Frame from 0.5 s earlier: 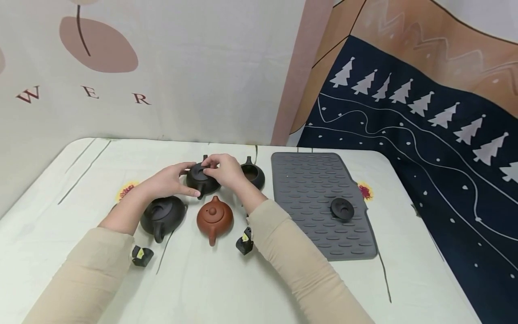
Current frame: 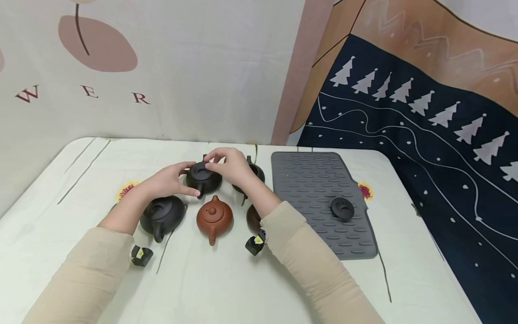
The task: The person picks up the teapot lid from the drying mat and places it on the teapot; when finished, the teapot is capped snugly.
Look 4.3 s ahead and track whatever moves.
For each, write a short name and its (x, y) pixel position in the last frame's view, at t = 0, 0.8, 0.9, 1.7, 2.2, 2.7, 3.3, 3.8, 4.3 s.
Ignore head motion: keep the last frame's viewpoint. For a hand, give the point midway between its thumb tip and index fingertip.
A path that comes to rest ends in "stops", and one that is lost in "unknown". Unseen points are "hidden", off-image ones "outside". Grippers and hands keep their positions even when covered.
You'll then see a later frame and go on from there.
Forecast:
right hand: (198, 163) (220, 166) (226, 169) (279, 186) (312, 193) (333, 200) (338, 204) stops

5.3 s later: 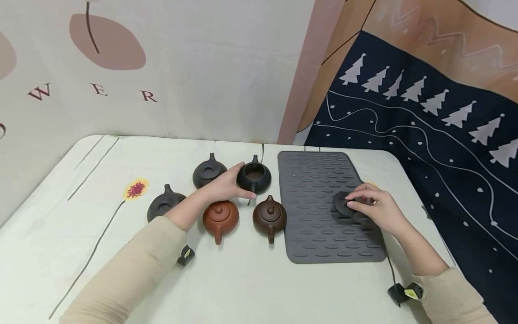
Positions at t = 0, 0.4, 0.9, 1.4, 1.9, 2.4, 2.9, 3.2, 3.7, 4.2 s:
round black teapot lid: (345, 203) (332, 192) (311, 180) (294, 172) (277, 166) (263, 164) (256, 167) stops
right hand: (341, 203) (329, 191) (309, 178) (290, 170) (272, 162) (257, 161) (249, 164) (247, 165) (247, 167) (250, 164)

